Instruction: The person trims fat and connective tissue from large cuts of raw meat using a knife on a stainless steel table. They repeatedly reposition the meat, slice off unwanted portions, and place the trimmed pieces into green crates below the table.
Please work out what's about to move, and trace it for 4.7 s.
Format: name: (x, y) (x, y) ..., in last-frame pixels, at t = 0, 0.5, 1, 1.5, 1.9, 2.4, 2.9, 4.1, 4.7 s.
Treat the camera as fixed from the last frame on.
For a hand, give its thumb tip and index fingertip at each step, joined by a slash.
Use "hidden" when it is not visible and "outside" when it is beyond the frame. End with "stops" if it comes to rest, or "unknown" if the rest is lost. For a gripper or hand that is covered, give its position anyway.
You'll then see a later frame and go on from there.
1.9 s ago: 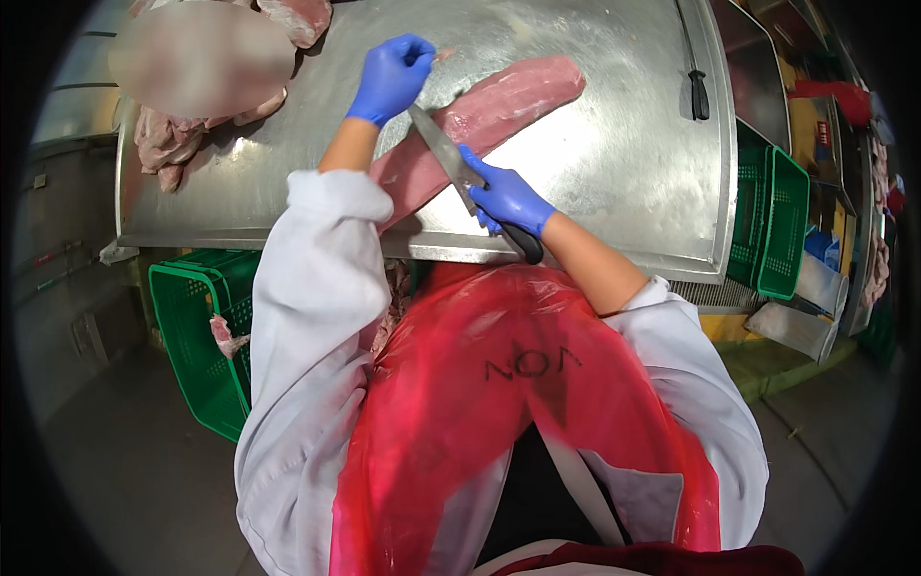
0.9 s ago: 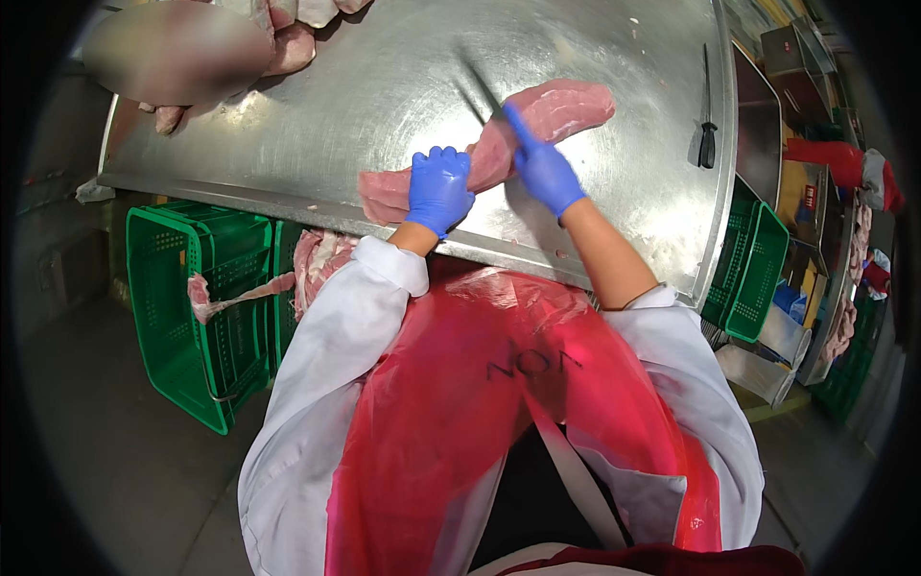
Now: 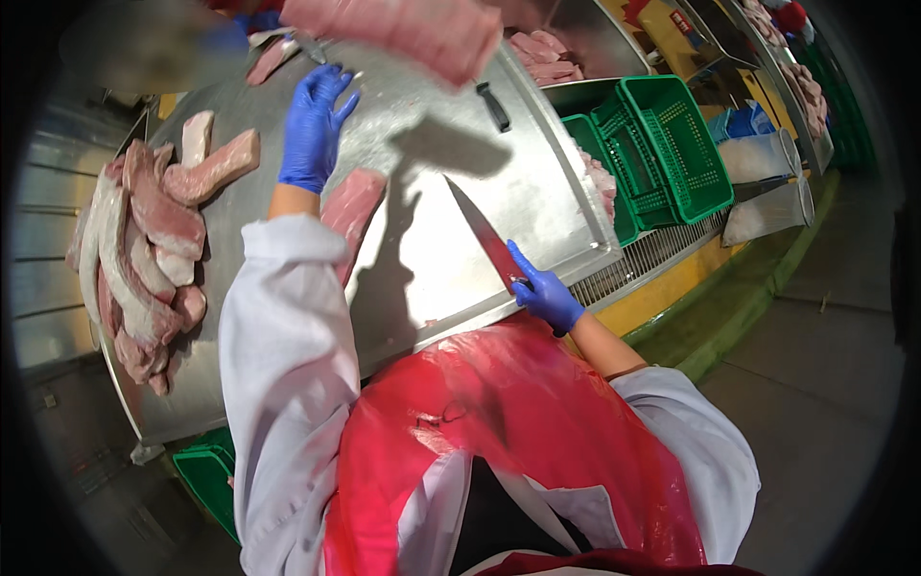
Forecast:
large black-handled knife: (504, 259) (587, 239) (581, 228) (498, 225) (467, 235) (465, 248) (500, 230) (343, 159) (343, 150)
trimmed pink pork loin: (350, 219) (320, 236) (530, 12) hidden hidden hidden hidden hidden hidden
long pork loin with fat side: hidden hidden hidden (119, 278) (120, 246) (192, 295) (336, 248) (325, 227) (326, 229)
left hand: (329, 112)/(330, 96) (322, 236)/(304, 235) outside (184, 239)/(156, 251) (134, 266)/(120, 278) (196, 306)/(196, 289) (358, 202)/(310, 173) (315, 177)/(301, 154) (320, 175)/(310, 149)
right hand: (516, 290)/(513, 246) (589, 276)/(599, 236) (583, 245)/(590, 208) (513, 250)/(511, 208) (477, 262)/(477, 217) (476, 279)/(474, 235) (507, 261)/(514, 217) (339, 168)/(338, 130) (342, 157)/(341, 120)

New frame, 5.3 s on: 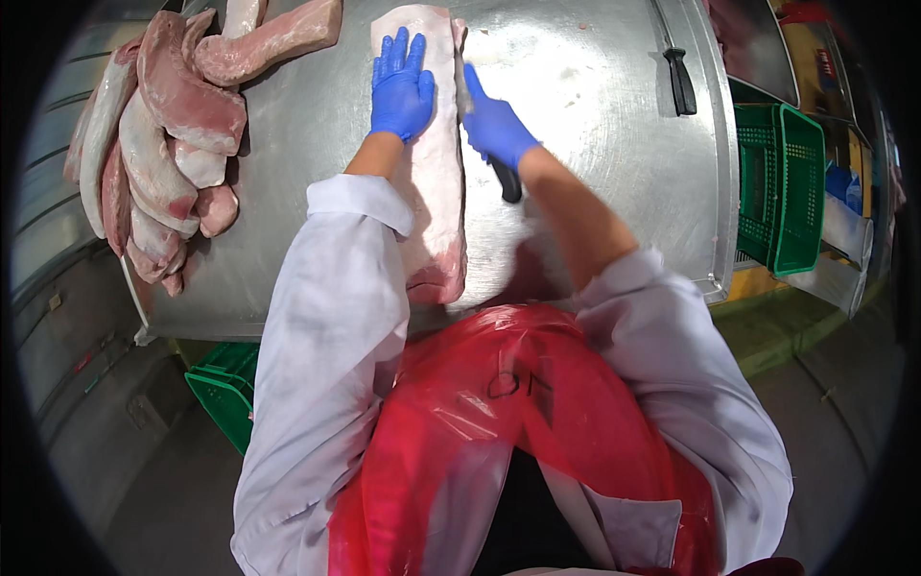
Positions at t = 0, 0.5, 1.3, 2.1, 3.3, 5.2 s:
large black-handled knife: (482, 115) (475, 188) (490, 311) (683, 316) (425, 297) (404, 90)
long pork loin with fat side: (429, 156) (430, 161) (433, 188) (400, 163) (378, 215) (503, 224)
left hand: (430, 73)/(423, 36) (423, 73)/(411, 36) (425, 139)/(422, 99) (367, 164)/(370, 146) (212, 300)/(206, 281) (406, 249)/(395, 209)
right hand: (470, 107)/(469, 58) (468, 192)/(470, 139) (484, 317)/(484, 264) (676, 332)/(696, 288) (409, 295)/(378, 263) (439, 99)/(388, 71)

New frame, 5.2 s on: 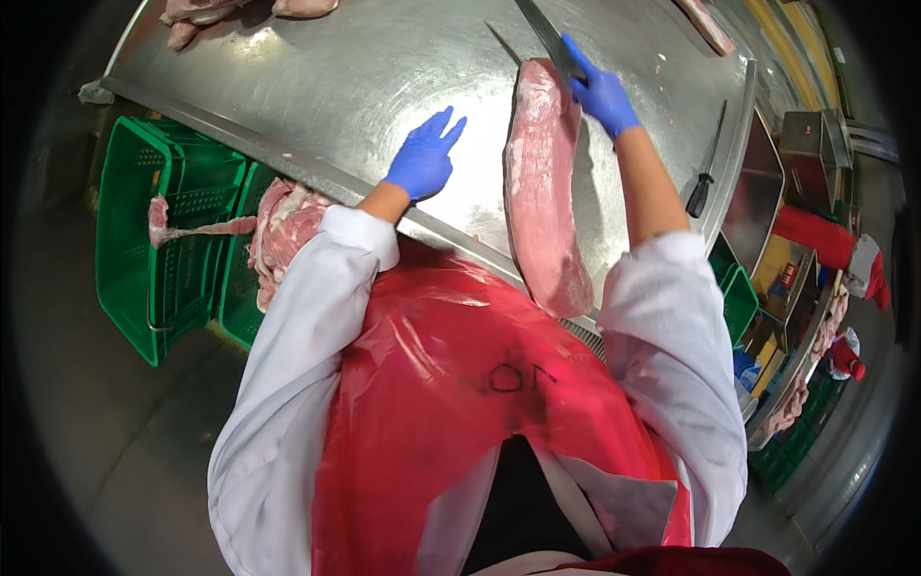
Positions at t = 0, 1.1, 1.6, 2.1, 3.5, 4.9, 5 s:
large black-handled knife: (561, 55) (565, 190) (606, 149) (513, 91) (594, 214) (516, 107) (500, 96)
long pork loin with fat side: (543, 187) (541, 182) (536, 179) (535, 186) (536, 179) (525, 180) (527, 183)
left hand: (443, 155)/(465, 119) (419, 100)/(413, 80) (491, 105)/(471, 111) (486, 106)/(473, 111) (443, 87)/(437, 83) (483, 101)/(484, 109) (490, 105)/(490, 114)
right hand: (574, 79)/(566, 36) (561, 192)/(559, 145) (598, 170)/(618, 121) (510, 99)/(510, 55) (622, 227)/(579, 200) (529, 143)/(528, 96) (515, 128)/(507, 83)

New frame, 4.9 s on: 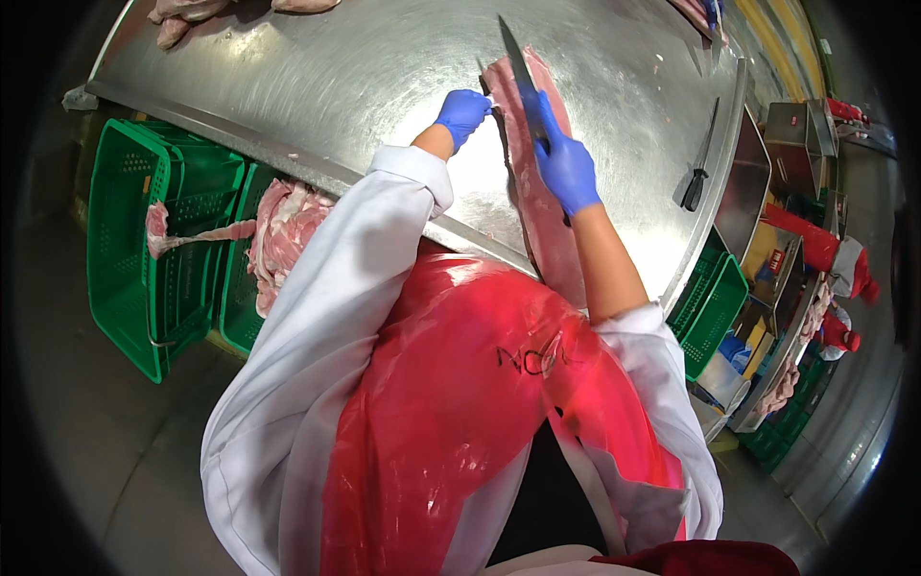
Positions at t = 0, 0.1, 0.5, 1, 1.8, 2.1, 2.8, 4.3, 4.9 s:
large black-handled knife: (530, 108) (513, 96) (514, 115) (522, 146) (595, 218) (586, 205) (591, 295) (540, 273) (616, 290)
small scrap of fat: hidden hidden hidden hidden hidden hidden hidden (504, 186) (459, 160)
left hand: (492, 100)/(493, 108) (499, 104)/(499, 113) (498, 109)/(497, 113) (480, 86)/(479, 94) (532, 187)/(519, 174) (535, 179)/(523, 179) (508, 171)/(493, 160) (487, 168)/(482, 165) (459, 161)/(455, 155)
right hand: (541, 143)/(542, 98) (527, 128)/(520, 83) (524, 141)/(517, 103) (532, 181)/(529, 133) (586, 250)/(612, 205) (579, 231)/(601, 189) (598, 320)/(603, 270) (547, 308)/(551, 257) (603, 315)/(637, 286)

